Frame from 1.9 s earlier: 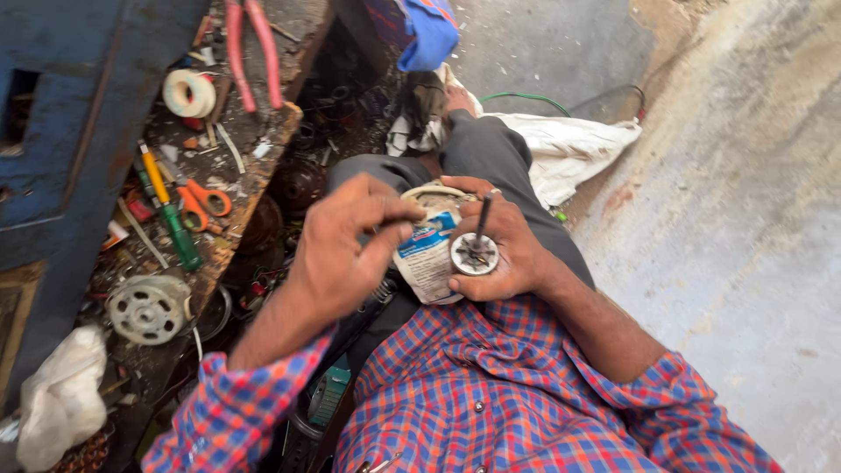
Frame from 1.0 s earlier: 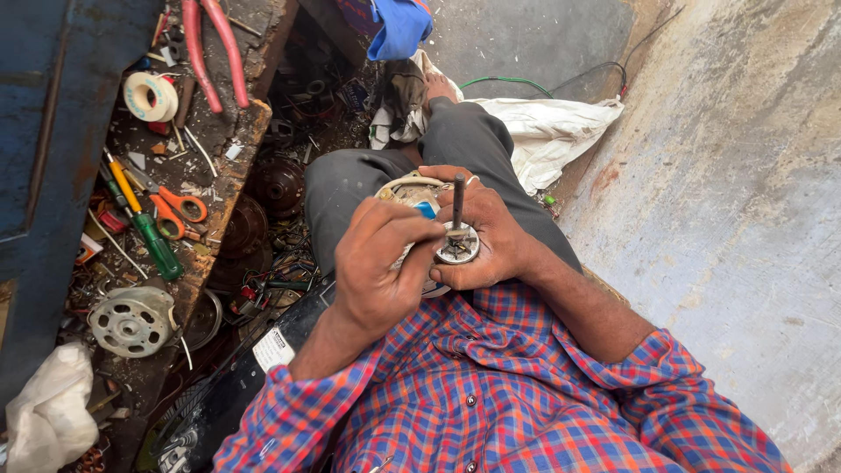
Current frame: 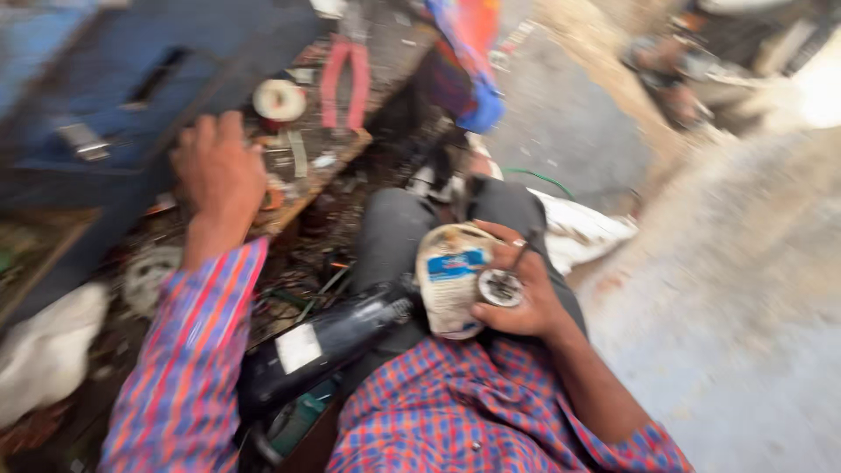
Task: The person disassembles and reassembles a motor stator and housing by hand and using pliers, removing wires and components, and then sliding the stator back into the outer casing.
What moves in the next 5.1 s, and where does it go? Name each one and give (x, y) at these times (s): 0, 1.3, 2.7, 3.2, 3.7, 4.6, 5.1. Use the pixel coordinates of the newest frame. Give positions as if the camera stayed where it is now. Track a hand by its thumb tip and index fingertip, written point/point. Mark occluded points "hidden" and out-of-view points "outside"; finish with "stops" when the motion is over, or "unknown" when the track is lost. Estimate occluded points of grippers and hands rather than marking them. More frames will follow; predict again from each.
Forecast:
blue and white plastic pouch: (452, 279) (470, 279) (146, 42) hidden hidden outside hidden
metal rotor with shaft: (501, 286) (507, 295) (511, 284) (516, 285) (515, 279) (516, 266) (510, 281)
fan motor stator with attached black arm: hidden hidden (460, 272) (466, 267) (469, 261) (462, 243) (469, 243)
left hand: (260, 146)/(241, 125) (501, 367)/(498, 285) (173, 134)/(115, 84) unknown
right hand: (479, 308)/(484, 275) (482, 317)/(485, 285) (501, 306)/(489, 288) (507, 297)/(493, 280) (504, 294)/(493, 281) (514, 271)/(486, 247) (519, 286)/(490, 257)

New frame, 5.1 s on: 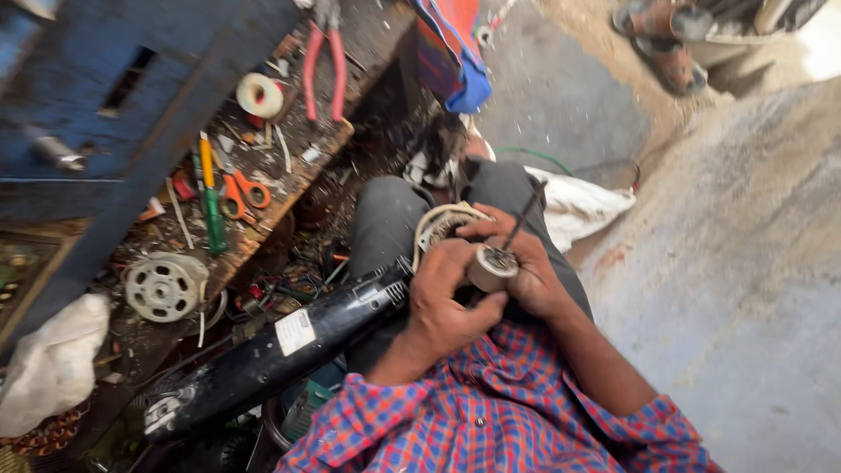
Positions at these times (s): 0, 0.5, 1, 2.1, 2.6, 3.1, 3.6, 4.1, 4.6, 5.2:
metal rotor with shaft: (493, 267) (381, 287) (399, 300) hidden hidden (478, 262) stops
fan motor stator with attached black arm: (448, 233) (465, 250) (459, 260) (445, 236) (480, 237) (474, 261) stops
left hand: (492, 294)/(478, 248) (381, 317)/(370, 255) (385, 332)/(388, 276) (477, 296)/(478, 284) (473, 288)/(476, 276) (471, 286)/(461, 282) (469, 293)/(463, 280) (472, 274)/(459, 276) (483, 286)/(463, 275) (474, 290)/(470, 287)
right hand: (501, 271)/(471, 245) (493, 232)/(484, 208) (485, 252)/(474, 223) (488, 260)/(483, 224) (494, 255)/(487, 223) (495, 259)/(490, 225) (495, 263)/(489, 227) (492, 261)/(485, 228) (493, 261)/(487, 229) (498, 263)/(492, 229)

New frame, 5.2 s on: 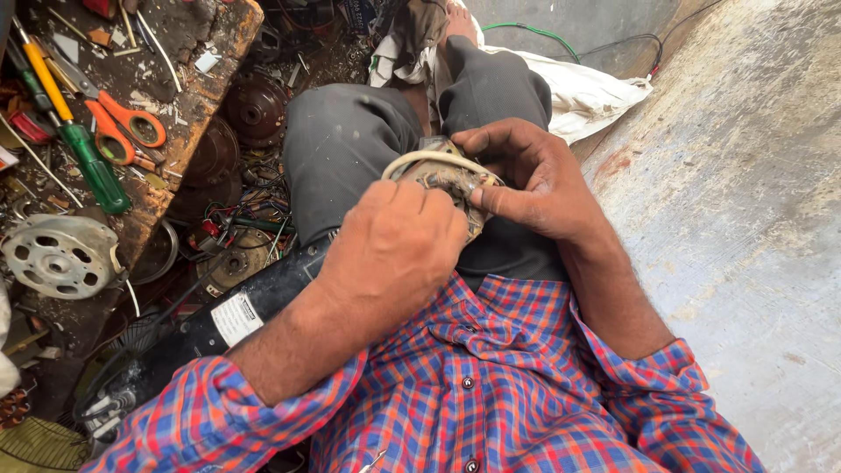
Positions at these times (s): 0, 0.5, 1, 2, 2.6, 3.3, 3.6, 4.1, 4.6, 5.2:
metal rotor with shaft: (451, 197) (449, 194) (448, 190) (439, 202) (442, 206) (432, 220) (422, 228) (378, 218) (385, 199) (392, 202)
fan motor stator with attached black arm: (447, 187) (440, 180) (445, 184) (442, 202) (440, 205) (428, 211) (417, 215) (385, 185) (381, 177) (388, 193)
left hand: (442, 236)/(438, 232) (448, 229)/(441, 225) (441, 224)/(434, 223) (430, 141)/(436, 123) (373, 150)/(381, 138) (415, 241)/(402, 131) (394, 232)/(411, 157) (337, 200)/(382, 122) (364, 199)/(371, 120) (374, 184)/(372, 125)
right hand: (478, 193)/(472, 146) (475, 194)/(469, 147) (475, 191)/(471, 145) (481, 158)/(465, 146) (469, 153)/(469, 126) (451, 157)/(452, 127) (440, 144)/(439, 117) (435, 214)/(443, 150) (433, 131)/(396, 114) (418, 198)/(387, 139)

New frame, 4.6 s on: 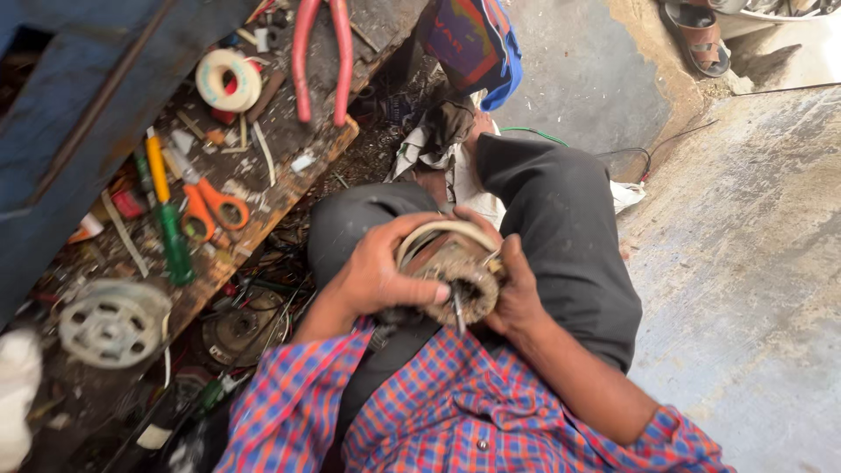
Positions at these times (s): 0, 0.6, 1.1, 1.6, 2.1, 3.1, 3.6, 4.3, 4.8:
metal rotor with shaft: (456, 293) (458, 294) (459, 282) (461, 270) (471, 289) (467, 296) hidden hidden hidden
fan motor stator with attached black arm: (453, 273) (455, 286) (476, 282) (458, 266) (470, 286) (464, 293) (468, 271) (472, 270) (474, 269)
round perforated metal motor cover: (112, 323) (112, 323) (112, 323) (112, 323) (112, 323) (71, 450) (451, 344) (465, 336) (471, 333)
left hand: (443, 294)/(443, 221) (449, 279)/(445, 225) (505, 326)/(471, 254) (477, 376)/(435, 332) (270, 375)/(245, 353) (157, 460)/(20, 459) (504, 364)/(408, 322) (520, 353)/(429, 315) (531, 353)/(433, 312)
right hand: (515, 243)/(459, 215) (495, 298)/(455, 238) (511, 312)/(459, 249) (500, 281)/(457, 225) (509, 300)/(471, 236) (505, 309)/(469, 245) (529, 276)/(473, 242) (524, 280)/(473, 238) (516, 290)/(468, 244)

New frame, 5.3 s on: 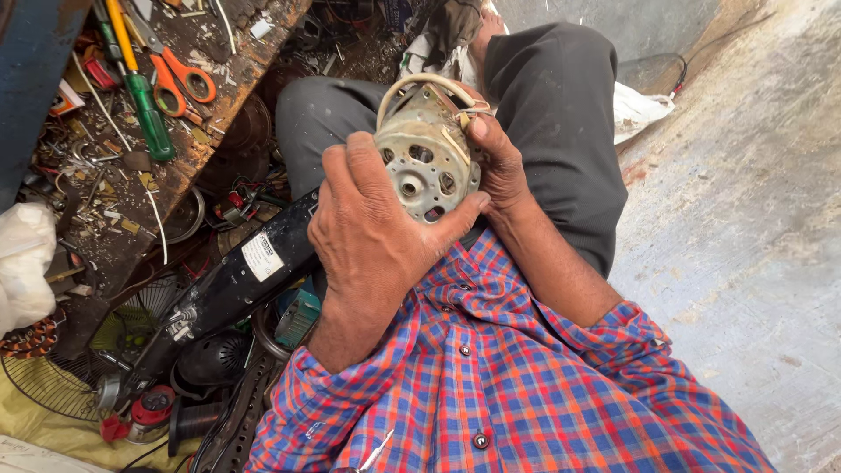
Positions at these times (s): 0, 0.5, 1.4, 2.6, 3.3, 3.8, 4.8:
fan motor stator with attached black arm: (427, 110) (428, 105) (453, 113) (437, 105) (432, 105) (439, 100) (445, 114)
round perforated metal motor cover: (420, 177) (423, 165) (430, 164) (440, 159) (452, 150) (447, 148) (450, 140)
left hand: (484, 199)/(369, 135) (490, 191)/(374, 125) (458, 208)/(407, 106) (445, 187)/(394, 93) (430, 177)/(422, 85) (424, 164)/(424, 84) outside
right hand: (475, 122)/(439, 81) (475, 120)/(431, 97) (470, 174)/(450, 88) (467, 174)/(454, 93) (464, 173)/(458, 120) (467, 168)/(448, 125) (465, 148)/(454, 103)

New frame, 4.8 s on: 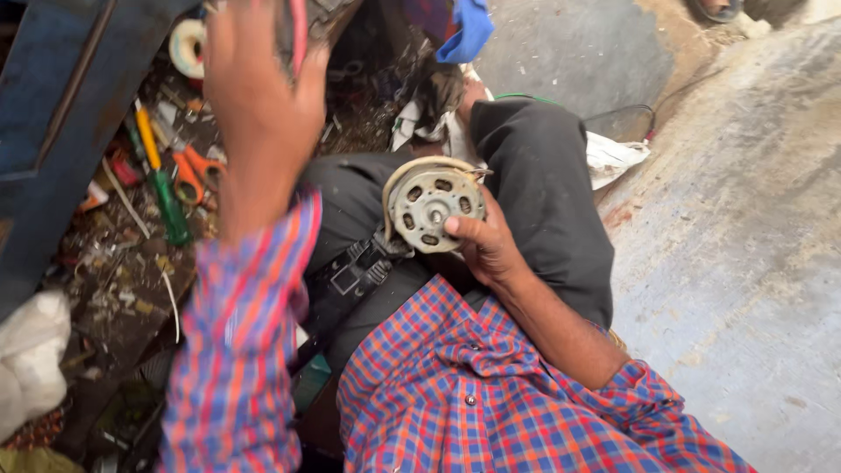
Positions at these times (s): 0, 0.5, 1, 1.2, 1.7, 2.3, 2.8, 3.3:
red-handled pliers: (297, 33) (292, 62) (286, 93) (375, 291) (411, 319) (396, 266) (280, 94) hidden

